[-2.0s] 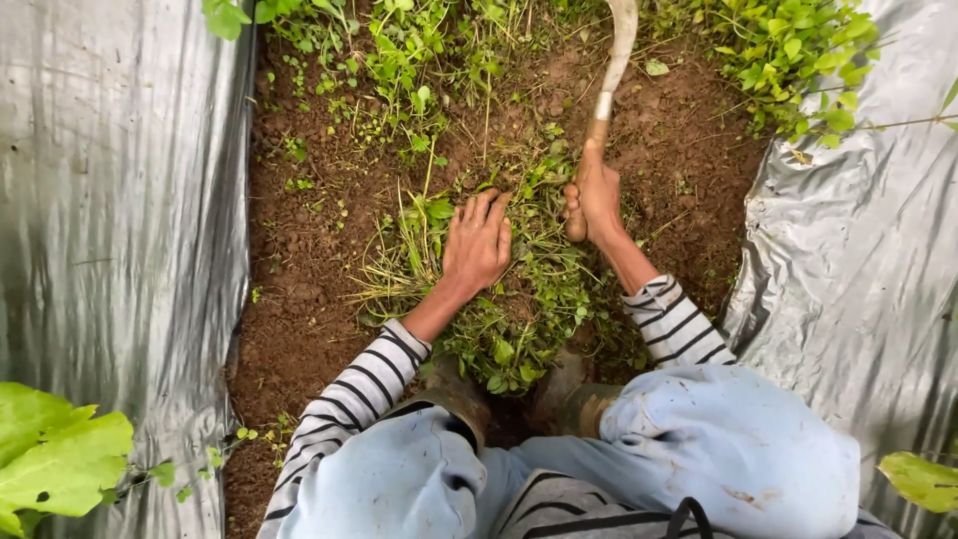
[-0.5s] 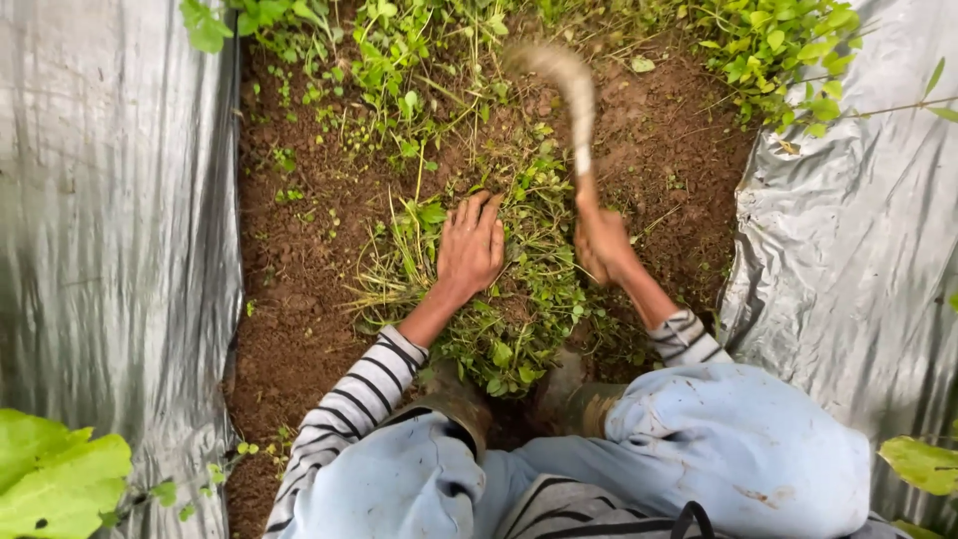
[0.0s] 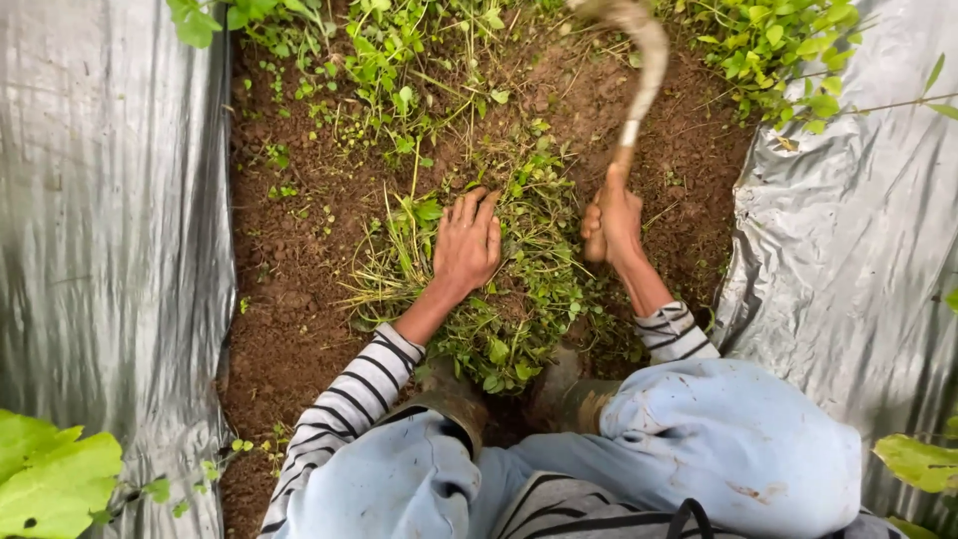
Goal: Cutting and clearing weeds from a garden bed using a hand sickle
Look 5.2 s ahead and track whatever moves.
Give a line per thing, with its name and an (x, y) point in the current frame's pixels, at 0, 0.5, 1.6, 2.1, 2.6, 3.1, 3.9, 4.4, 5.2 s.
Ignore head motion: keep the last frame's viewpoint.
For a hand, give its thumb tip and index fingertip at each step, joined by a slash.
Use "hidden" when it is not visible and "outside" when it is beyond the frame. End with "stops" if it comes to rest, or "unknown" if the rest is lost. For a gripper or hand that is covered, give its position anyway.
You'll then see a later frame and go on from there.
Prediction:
hand sickle with wooden handle: (630, 132) (586, 144) (571, 177) (580, 207) (591, 187) (617, 150) (565, 123) (562, 154) (573, 129)
right hand: (618, 167)/(597, 203) (586, 178)/(578, 217) (574, 212)/(571, 255) (589, 243)/(594, 277) (596, 218)/(588, 259) (612, 180)/(588, 219) (566, 160)/(565, 201) (565, 191)/(564, 232) (570, 168)/(563, 206)

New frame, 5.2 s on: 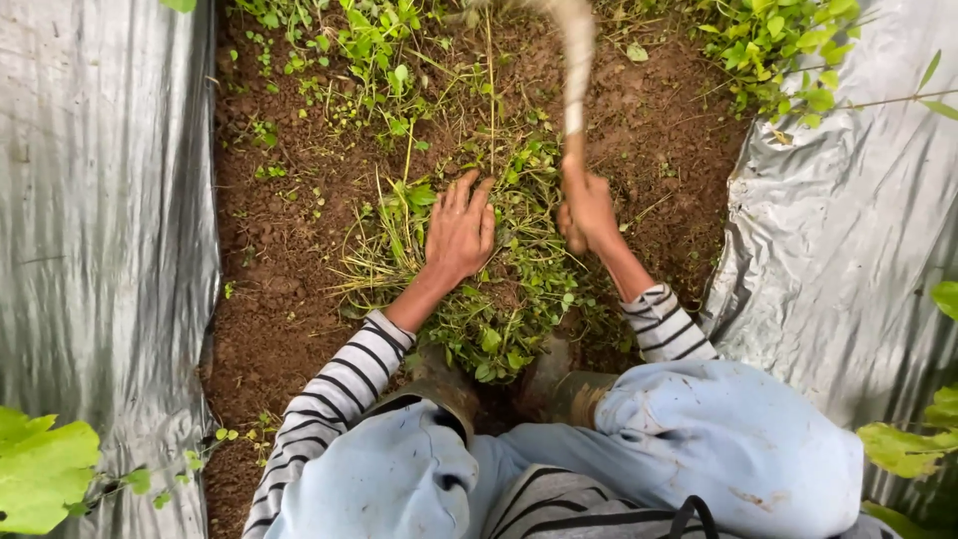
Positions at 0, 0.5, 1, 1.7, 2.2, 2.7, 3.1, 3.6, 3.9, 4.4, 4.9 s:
hand sickle with wooden handle: (573, 118) (574, 191) (572, 169) (569, 190) (572, 217) (568, 225) (646, 178) (527, 176) (547, 180) (518, 208) (522, 182)
left hand: (488, 207)/(492, 182) (486, 209)/(491, 186) (487, 209)/(487, 185) (465, 192)/(423, 153) (480, 198)/(496, 178) (481, 187)/(481, 151) (481, 195)/(473, 161) (440, 291)/(425, 248) (450, 280)/(428, 240) (450, 271)/(422, 230) (449, 269)/(416, 225)
right hand: (569, 158)/(560, 197) (580, 225)/(576, 265) (578, 200)/(570, 246) (576, 217)/(578, 263) (585, 242)/(588, 288) (580, 259)/(583, 295) (634, 226)/(631, 237) (541, 206)/(521, 243) (551, 208)/(532, 246) (531, 231)/(531, 265) (531, 206)/(524, 246)

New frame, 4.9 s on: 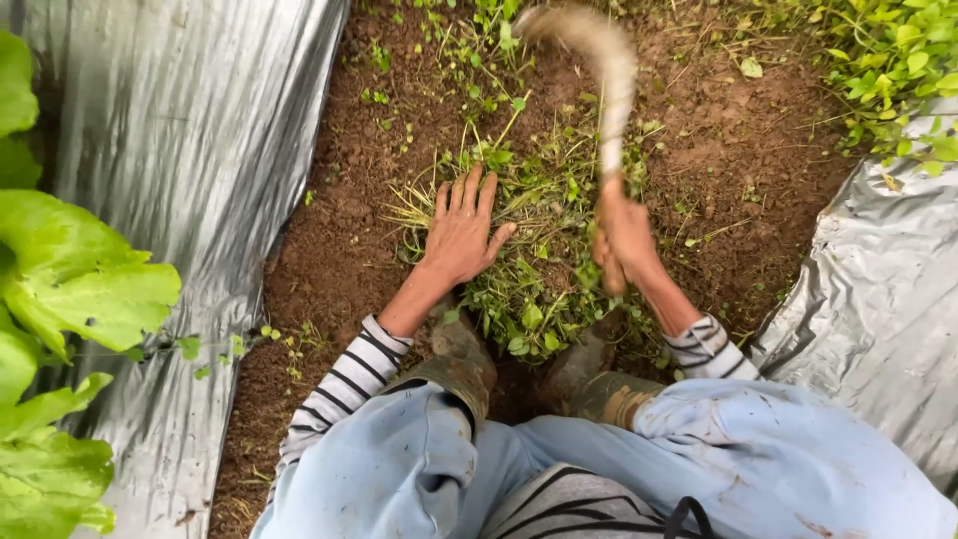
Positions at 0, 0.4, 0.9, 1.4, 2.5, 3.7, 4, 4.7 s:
hand sickle with wooden handle: (611, 156) (584, 176) (613, 136) (600, 150) (565, 135) (559, 74) (553, 58) (519, 86)
left hand: (515, 226)/(494, 177) (517, 223)/(494, 174) (517, 223)/(497, 177) (517, 223)/(496, 178) (483, 204)/(448, 157) (409, 189)/(409, 156) (415, 176)/(423, 159) (417, 169)/(418, 157)
right hand: (613, 181)/(594, 220) (591, 204)/(587, 241) (612, 164)/(594, 207) (599, 178)/(588, 222) (573, 162)/(564, 208) (558, 105)/(541, 154) (550, 96)/(533, 137) (521, 120)/(512, 164)

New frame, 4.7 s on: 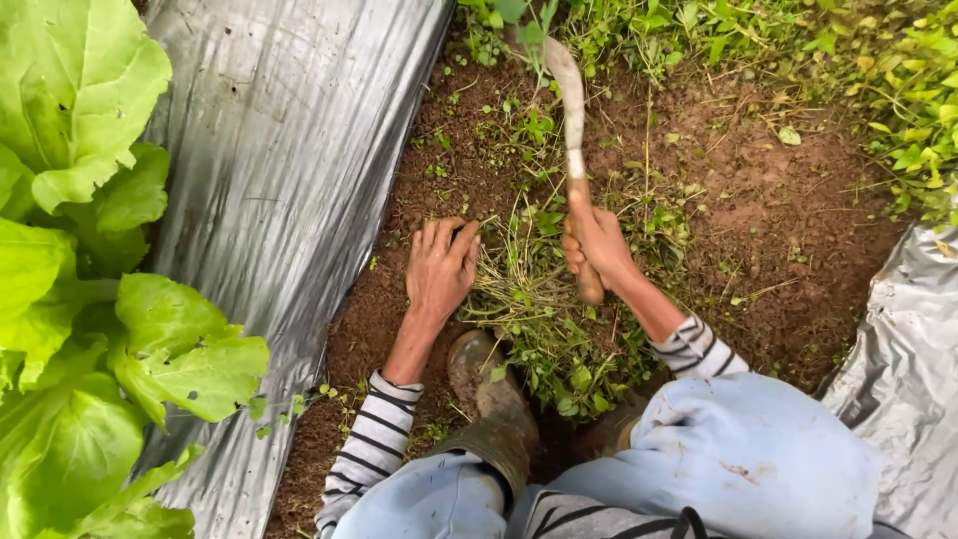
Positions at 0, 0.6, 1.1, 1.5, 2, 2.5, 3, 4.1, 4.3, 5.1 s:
hand sickle with wooden handle: (575, 163) (570, 141) (572, 161) (581, 161) (602, 157) (627, 176) (599, 220) (691, 215) (644, 250) (661, 253)
left hand: (475, 237)/(476, 226) (478, 239)/(477, 229) (480, 241)/(479, 231) (479, 240)/(478, 231) (477, 240)/(479, 231) (476, 239)/(479, 229) (498, 203)/(504, 197) (533, 260)/(547, 246) (531, 243)/(546, 224) (513, 207)/(556, 154)
right hand: (576, 194)/(566, 233) (572, 172)/(558, 210) (572, 190)/(563, 230) (581, 190)/(568, 228) (599, 185)/(585, 227) (623, 205)/(605, 246) (603, 254)/(600, 290) (681, 244)/(656, 281) (644, 280)/(639, 315) (660, 285)/(652, 313)

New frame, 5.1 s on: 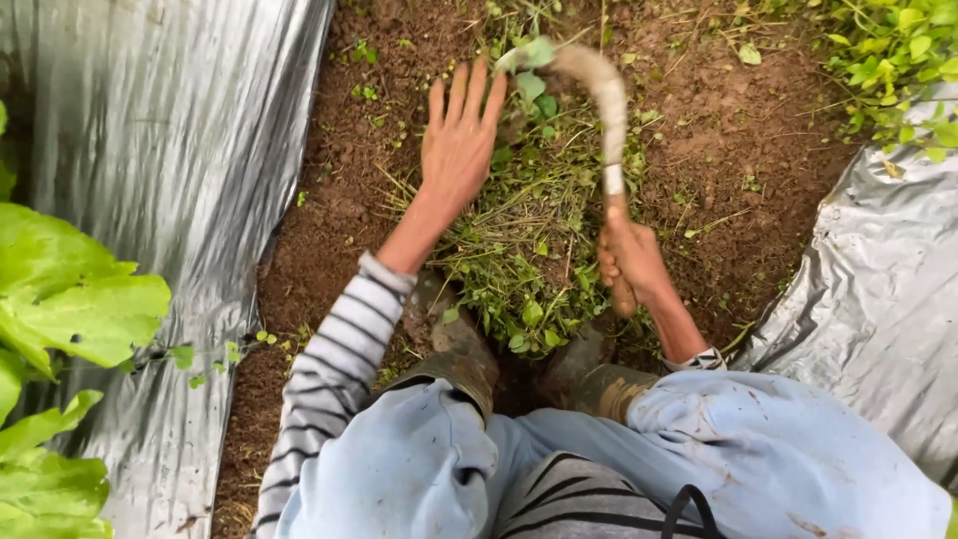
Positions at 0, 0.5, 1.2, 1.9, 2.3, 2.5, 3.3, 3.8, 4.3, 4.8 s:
hand sickle with wooden handle: (612, 180) (611, 141) (528, 145) (525, 114) (513, 104) (522, 156) (605, 131) (573, 146) (556, 174) (602, 165)
left hand: (457, 135)/(498, 71) (456, 131)/(474, 118) (376, 167)/(378, 134) (370, 168)/(371, 134) (362, 165)/(374, 122) (368, 159)/(379, 118) (427, 173)/(443, 150) (406, 160)/(421, 139) (415, 173)/(422, 137) (424, 170)/(429, 134)
right hand: (611, 214)/(604, 244) (605, 177)/(594, 212) (533, 179)/(537, 220) (527, 149)/(522, 196) (516, 150)/(521, 185) (533, 198)/(539, 222) (595, 164)/(581, 203) (571, 181)/(571, 217) (567, 203)/(573, 238) (597, 198)/(596, 236)

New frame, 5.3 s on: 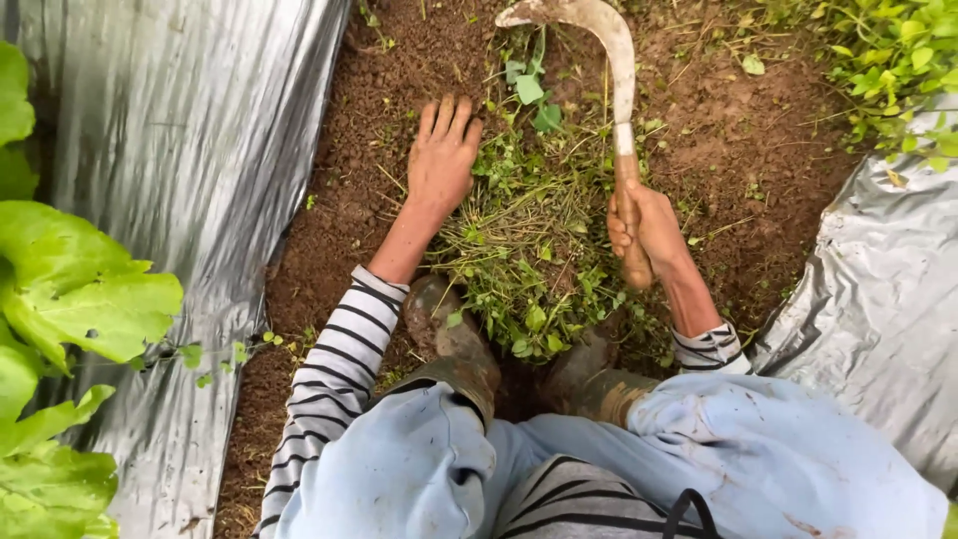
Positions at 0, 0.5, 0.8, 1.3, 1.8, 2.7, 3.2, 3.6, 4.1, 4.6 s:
hand sickle with wooden handle: (624, 139) (678, 114) (660, 121) (603, 120) (630, 113) (578, 82) (565, 88) (630, 122) (623, 165) (648, 125)
left hand: (446, 156)/(476, 123) (493, 199)/(507, 177) (501, 198)/(489, 147) (473, 160)/(475, 157) (466, 153)/(470, 150) (443, 149)/(433, 109) (411, 59)/(385, 17) (483, 132)/(495, 137) (527, 79)/(519, 10) (505, 18)/(520, 23)
right hand: (627, 183)/(614, 208) (653, 154)/(627, 176) (606, 178)/(605, 188) (584, 194)/(586, 199) (587, 179)/(593, 187) (553, 161)/(552, 168) (549, 169)/(552, 166) (598, 193)/(599, 190) (610, 232)/(607, 234) (619, 194)/(616, 194)

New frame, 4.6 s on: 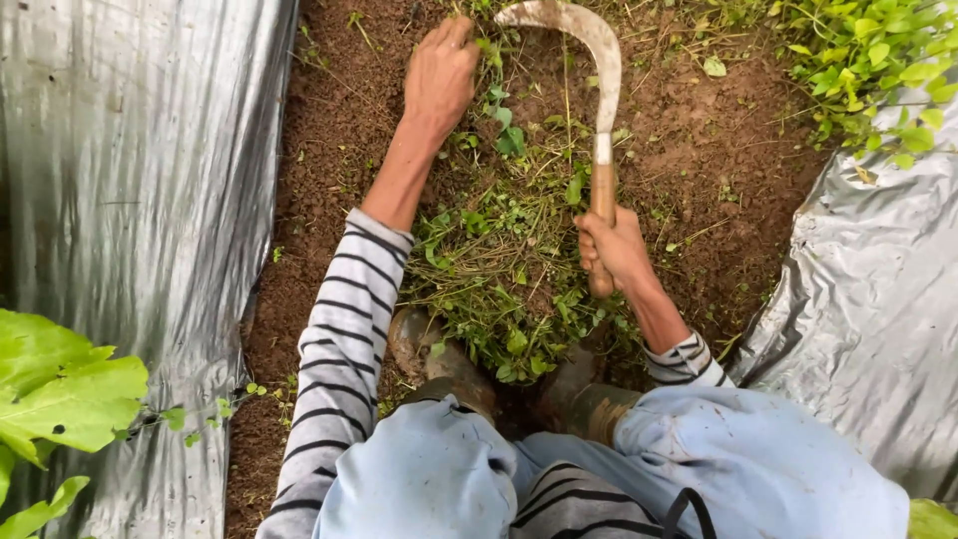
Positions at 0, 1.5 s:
hand sickle with wooden handle: (603, 148) (727, 272)
left hand: (451, 52)/(467, 56) (593, 243)/(615, 201)
right hand: (581, 218)/(579, 217) (666, 271)/(655, 278)

